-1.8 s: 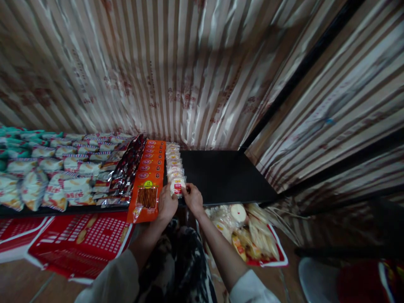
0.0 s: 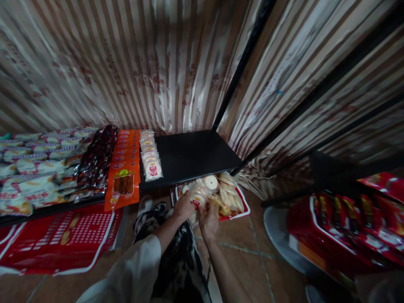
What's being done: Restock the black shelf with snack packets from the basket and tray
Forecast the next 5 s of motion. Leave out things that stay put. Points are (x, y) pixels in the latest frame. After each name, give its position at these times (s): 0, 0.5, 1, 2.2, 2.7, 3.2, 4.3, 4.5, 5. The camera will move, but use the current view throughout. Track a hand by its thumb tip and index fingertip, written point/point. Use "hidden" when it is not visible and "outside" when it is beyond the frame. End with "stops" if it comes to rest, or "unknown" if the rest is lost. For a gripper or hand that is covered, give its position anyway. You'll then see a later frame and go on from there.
round rice cracker packet with red label: (198, 200) (187, 192) (157, 175) stops
round rice cracker packet with red label: hidden hidden hidden (191, 214) (191, 214) (191, 211) (191, 177) (186, 171) (167, 180)
left hand: (191, 203)/(190, 191) (179, 198)/(179, 185) (151, 181)/(148, 169) (174, 209)/(179, 201) (178, 217)/(185, 211) (178, 217)/(185, 213) (182, 179)/(182, 172) (176, 174)/(178, 164) (157, 177)/(152, 168)
right hand: (202, 204)/(205, 201) (193, 193)/(196, 190) (163, 174)/(166, 167) (192, 219)/(196, 212) (197, 225)/(191, 218) (198, 219)/(192, 211) (197, 168)/(193, 175) (190, 165)/(189, 172) (171, 178)/(171, 177)

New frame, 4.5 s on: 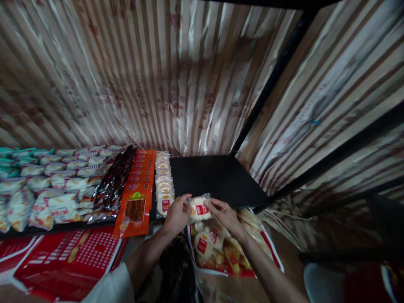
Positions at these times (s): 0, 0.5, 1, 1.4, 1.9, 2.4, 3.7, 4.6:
round rice cracker packet with red label: (199, 209) (179, 218) (172, 220) (187, 171) (181, 159) (176, 158) stops
round rice cracker packet with red label: hidden hidden hidden hidden hidden hidden (214, 234) (209, 223)
left hand: (189, 210)/(192, 198) (168, 211)/(164, 199) (167, 214)/(166, 205) (179, 174)/(179, 164) (186, 173)/(184, 166) (181, 171)/(179, 166) (212, 248)/(207, 233) (203, 221)/(205, 213)
right hand: (205, 205)/(204, 211) (182, 217)/(183, 213) (177, 218)/(177, 220) (190, 172)/(190, 174) (185, 159)/(184, 161) (180, 159)/(181, 158) (212, 252)/(209, 247) (213, 228)/(212, 227)

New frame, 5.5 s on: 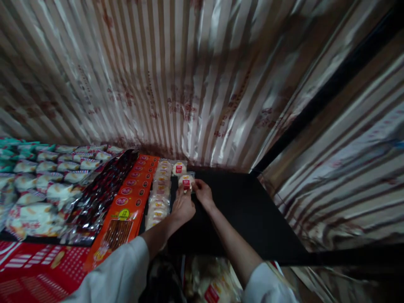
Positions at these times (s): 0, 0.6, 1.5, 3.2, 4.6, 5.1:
round rice cracker packet with red label: (186, 182) (180, 171) (179, 172) (179, 172) (179, 172) hidden
round rice cracker packet with red label: hidden hidden (212, 295) (204, 267) (183, 183) (181, 178)
left hand: (190, 203)/(190, 187) (184, 192)/(182, 177) (203, 228)/(208, 218) (190, 259)/(192, 249) (190, 193)/(189, 185) (189, 194)/(188, 185)
right hand: (193, 182)/(191, 182) (186, 173)/(185, 172) (209, 216)/(205, 210) (213, 272)/(211, 260) (188, 183)/(187, 182) (186, 179)/(186, 177)

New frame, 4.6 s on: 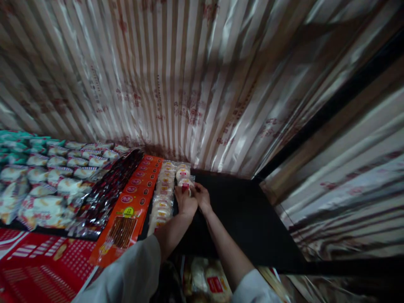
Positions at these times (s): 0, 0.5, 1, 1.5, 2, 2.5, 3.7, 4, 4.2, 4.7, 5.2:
round rice cracker packet with red label: (215, 283) (215, 283) (215, 283) (213, 282) (212, 281) (216, 294) (195, 223) (189, 205) (187, 196) (184, 188) (183, 190)
left hand: (193, 195)/(192, 188) (192, 197)/(190, 187) (189, 200)/(190, 188) (212, 274)/(219, 274) (206, 298)/(206, 265) (203, 297)/(209, 295) (191, 235)/(187, 216) (191, 224)/(189, 207) (191, 218)/(190, 201) (187, 210)/(187, 195) (193, 218)/(195, 207)
right hand: (191, 186)/(190, 185) (189, 182)/(189, 180) (191, 185)/(194, 180) (231, 263)/(228, 254) outside/(232, 298) unknown

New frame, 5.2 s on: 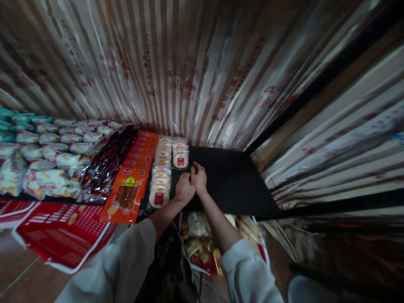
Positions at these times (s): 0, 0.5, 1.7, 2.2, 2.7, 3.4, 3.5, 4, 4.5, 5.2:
round rice cracker packet with red label: (229, 225) (229, 225) (225, 233) (221, 232) (209, 231) (194, 185) (190, 180) (182, 166) stops
left hand: (190, 183)/(192, 174) (205, 228)/(213, 228) (214, 239)/(219, 237) (212, 237)/(210, 232) (198, 223)/(203, 221) (193, 203)/(199, 189) (189, 201)/(194, 185) (185, 185)/(185, 171) (185, 185)/(186, 172) (212, 242)/(220, 241)
right hand: (193, 168)/(193, 163) (218, 220)/(214, 211) (218, 240)/(221, 228) (227, 244)/(224, 236) (216, 231)/(219, 215) (198, 189)/(196, 186) (195, 182)/(194, 180) (187, 169)/(187, 167) (189, 169)/(192, 167) (254, 240)/(251, 230)

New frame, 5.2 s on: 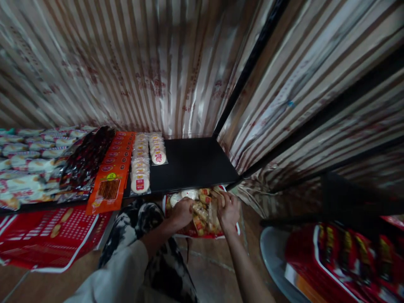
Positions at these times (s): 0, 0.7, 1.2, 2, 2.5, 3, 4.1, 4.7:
round rice cracker packet with red label: hidden hidden (203, 211) (185, 194) (179, 184) (176, 180) (161, 163) (160, 163)
left hand: (188, 207)/(195, 206) (195, 215)/(201, 215) (196, 205)/(198, 206) (183, 200)/(183, 188) (178, 198)/(182, 185) unknown
right hand: (219, 198)/(218, 193) (222, 203)/(220, 203) (210, 218)/(206, 215) (190, 203)/(190, 194) (183, 186)/(183, 186) (181, 183)/(182, 183) (167, 163)/(167, 162) (166, 162)/(166, 160)

